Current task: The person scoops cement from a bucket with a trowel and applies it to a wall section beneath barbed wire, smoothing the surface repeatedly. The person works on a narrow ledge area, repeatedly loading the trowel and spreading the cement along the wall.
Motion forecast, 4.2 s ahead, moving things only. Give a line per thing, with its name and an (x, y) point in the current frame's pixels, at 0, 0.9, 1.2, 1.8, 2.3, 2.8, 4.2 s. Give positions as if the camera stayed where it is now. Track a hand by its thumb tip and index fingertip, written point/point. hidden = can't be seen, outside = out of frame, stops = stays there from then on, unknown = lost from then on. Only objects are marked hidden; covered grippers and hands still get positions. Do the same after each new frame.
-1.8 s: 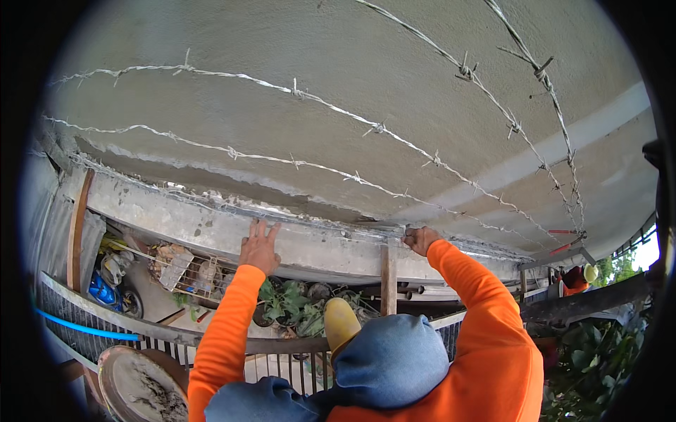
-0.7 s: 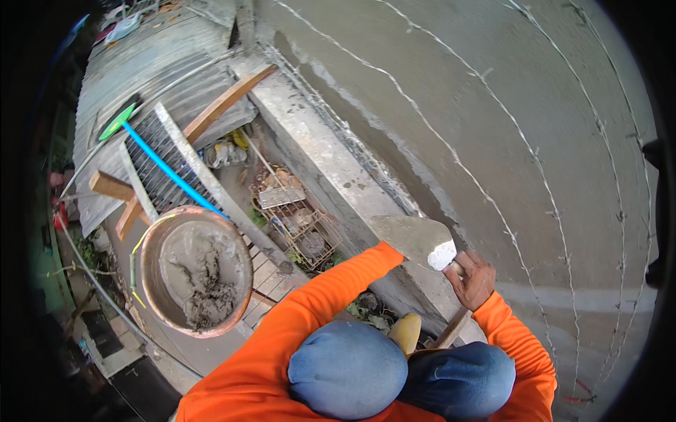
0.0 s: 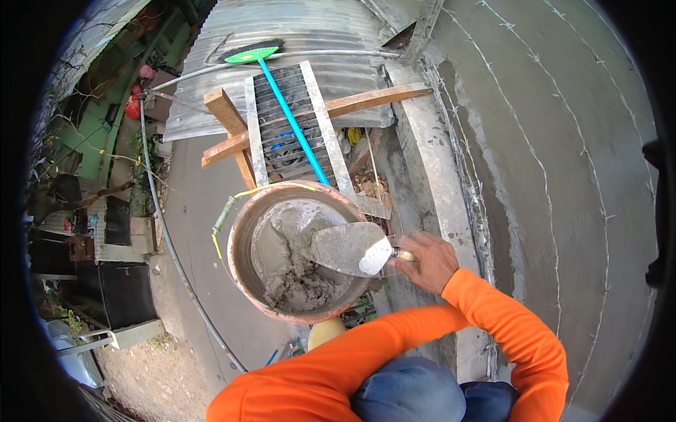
metal trowel with wooden handle: (354, 249) (497, 394) (500, 387) (501, 380) (506, 381) (504, 383) (502, 362)
left hand: (485, 331)/(501, 315) (458, 305)/(484, 295) (456, 305)/(483, 294) (455, 308)/(482, 296) (457, 307)/(483, 296) (458, 310)/(485, 297) (460, 312)/(486, 299)
right hand: (391, 263)/(394, 244) (488, 413)/(488, 416) (496, 399)/(497, 401) (496, 396)/(493, 399) (501, 397)/(496, 404) (501, 402)/(502, 404) (500, 378)/(502, 380)

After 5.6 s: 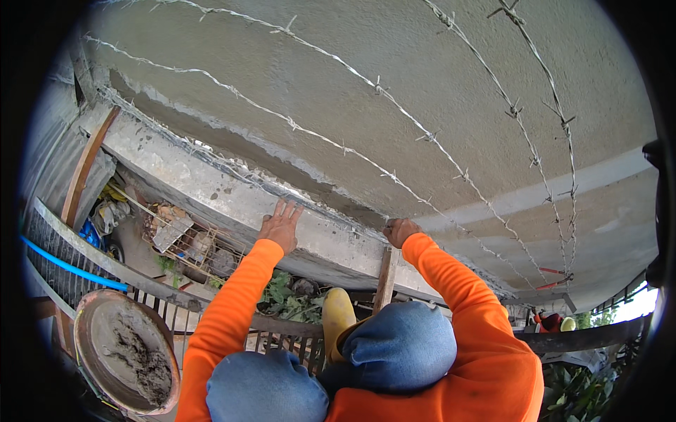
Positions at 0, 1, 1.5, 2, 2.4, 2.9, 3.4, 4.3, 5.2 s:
metal trowel with wooden handle: (372, 218) (394, 230) (370, 213) (254, 209) (131, 311) (147, 332) (353, 226) (360, 206) (346, 202)
left hand: (291, 241)/(299, 207) (290, 238)/(298, 205) (292, 239)/(300, 206) (306, 201)/(306, 184) (308, 255)/(319, 231) (294, 269)/(296, 245) (295, 211)/(303, 181) (282, 229)/(294, 202) (284, 233)/(294, 204)
right hand: (385, 229)/(390, 227) (407, 239)/(412, 238) (386, 223)/(393, 221) (301, 229)/(304, 213) (155, 282)/(143, 267) (174, 325)/(164, 306) (375, 254)/(378, 243) (380, 224)/(384, 227) (363, 217)/(367, 221)

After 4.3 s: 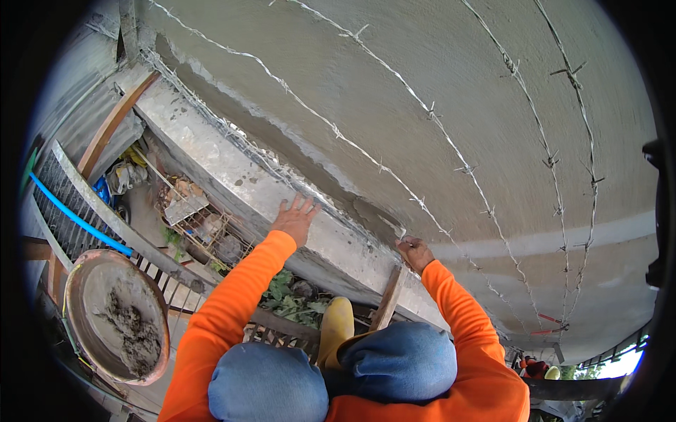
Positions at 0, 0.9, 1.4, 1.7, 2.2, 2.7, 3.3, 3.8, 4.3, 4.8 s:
metal trowel with wooden handle: (380, 222) (367, 215) (388, 238) (385, 236) (359, 205) (355, 196) (366, 213) (347, 191) (390, 230) (396, 230)
right hand: (396, 244)/(399, 247) (381, 233)/(384, 237) (401, 256)/(406, 254) (397, 246)/(405, 244) (373, 217)/(381, 214) (370, 213)/(377, 218) (382, 230)/(391, 228) (358, 201)/(367, 204) (402, 251)/(406, 250) (407, 246)/(409, 248)

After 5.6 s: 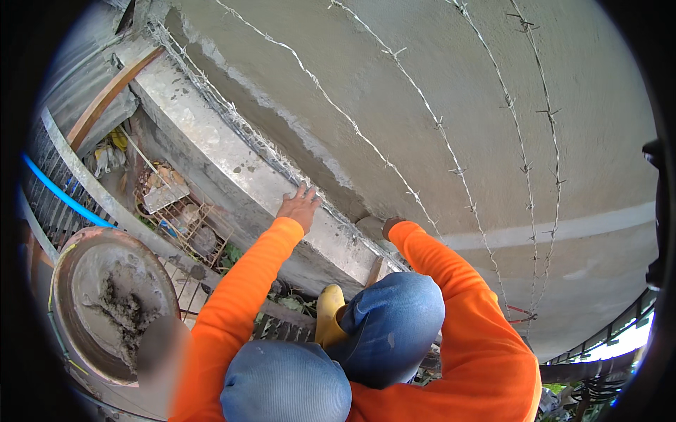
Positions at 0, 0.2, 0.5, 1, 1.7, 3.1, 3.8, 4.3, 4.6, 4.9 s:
metal trowel with wooden handle: (371, 227) (363, 214) (347, 193) (344, 200) (362, 214) (309, 234) (440, 292) (453, 340) (449, 390) (445, 412)
orange cement bucket: (114, 305) (114, 305) (114, 305) (114, 305) (114, 305) (114, 305) (131, 304) (123, 311) (118, 308) (120, 302)
left hand: (303, 218)/(317, 199) (305, 216)/(318, 199) (306, 215)/(318, 199) (305, 212)/(317, 198) (299, 205)/(316, 191) (149, 185)/(146, 159) (119, 350)/(83, 354) (85, 343)/(94, 349) (104, 307)/(107, 317) (97, 274)/(104, 291)
right hand: (386, 230)/(392, 230) (379, 224)/(386, 222) (363, 205)/(370, 202) (361, 208)/(370, 210) (375, 230)/(377, 233) (337, 262)/(335, 254) (461, 329)/(465, 316) (462, 375)/(466, 362) (451, 421)/(452, 414) outside

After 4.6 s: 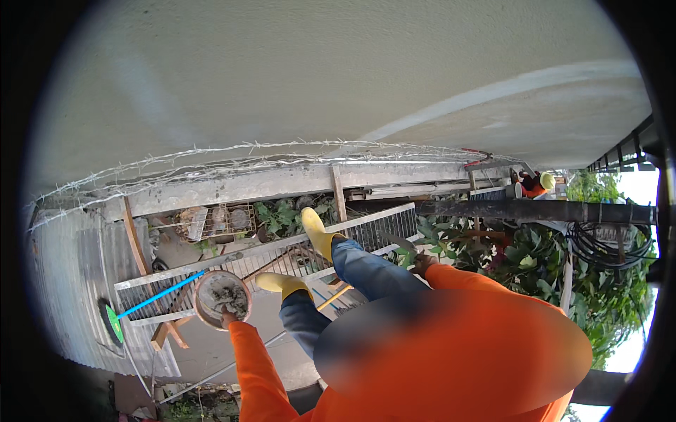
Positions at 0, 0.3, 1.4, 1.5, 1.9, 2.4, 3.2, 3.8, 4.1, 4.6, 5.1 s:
metal trowel with wooden handle: (404, 246) (409, 262) (386, 328) (380, 333) (360, 339) (409, 271) (408, 249) (429, 233) stops
orange cement bucket: (223, 300) (221, 296) (397, 226) (406, 229) (403, 235) (404, 234) (403, 236) (412, 231) stops
left hand: (218, 305)/(222, 308) (208, 296)/(214, 299) (401, 235)/(379, 235) (408, 235)/(390, 234) (399, 228)/(384, 230) (370, 213)/(370, 209) (383, 218)/(380, 212) (389, 213)/(387, 209) (393, 212)/(391, 208) stops
right hand: (409, 270)/(415, 263) (409, 291)/(416, 282) (375, 338)/(373, 344) (371, 342)/(369, 348) (355, 347)/(352, 348) (408, 284)/(407, 288) (403, 260)/(401, 263) (434, 234)/(438, 238) (418, 262)/(412, 260) (366, 274)/(369, 273) (361, 273)/(370, 275)

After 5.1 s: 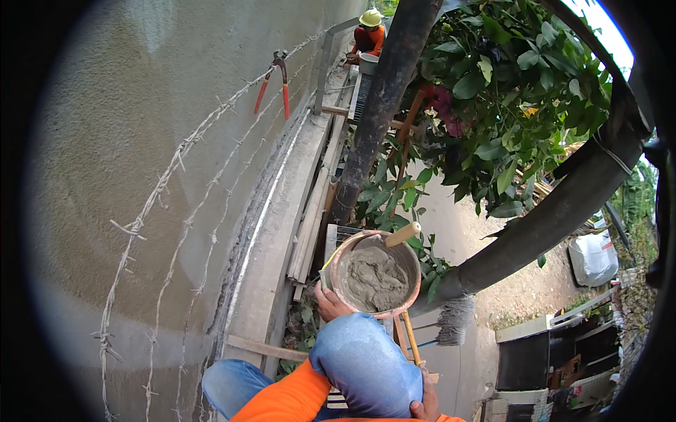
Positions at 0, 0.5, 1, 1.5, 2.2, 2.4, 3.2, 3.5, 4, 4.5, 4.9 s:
metal trowel with wooden handle: (382, 244) (382, 244) (381, 243) (383, 278) (387, 262) (387, 263) (387, 249) (403, 249) (395, 276) (399, 272) (406, 274)
left hand: (325, 290)/(320, 283) (325, 287)/(318, 280) (330, 287)/(321, 278) (318, 290)/(314, 281) (244, 315)/(228, 311) (239, 316)/(224, 310) (251, 322)/(238, 316) (241, 317)/(226, 314) (245, 320)/(229, 314) (245, 324)/(227, 316) (287, 281)/(280, 275)
right hand: (408, 399)/(417, 371) (427, 339)/(428, 320) (395, 232)/(400, 229) (417, 263)/(420, 254) (414, 269)/(417, 261) (414, 271)/(416, 263) (428, 260)/(429, 252) (443, 245)/(436, 239) (413, 277)/(411, 268) (419, 283)/(417, 272) (436, 270)/(430, 263)

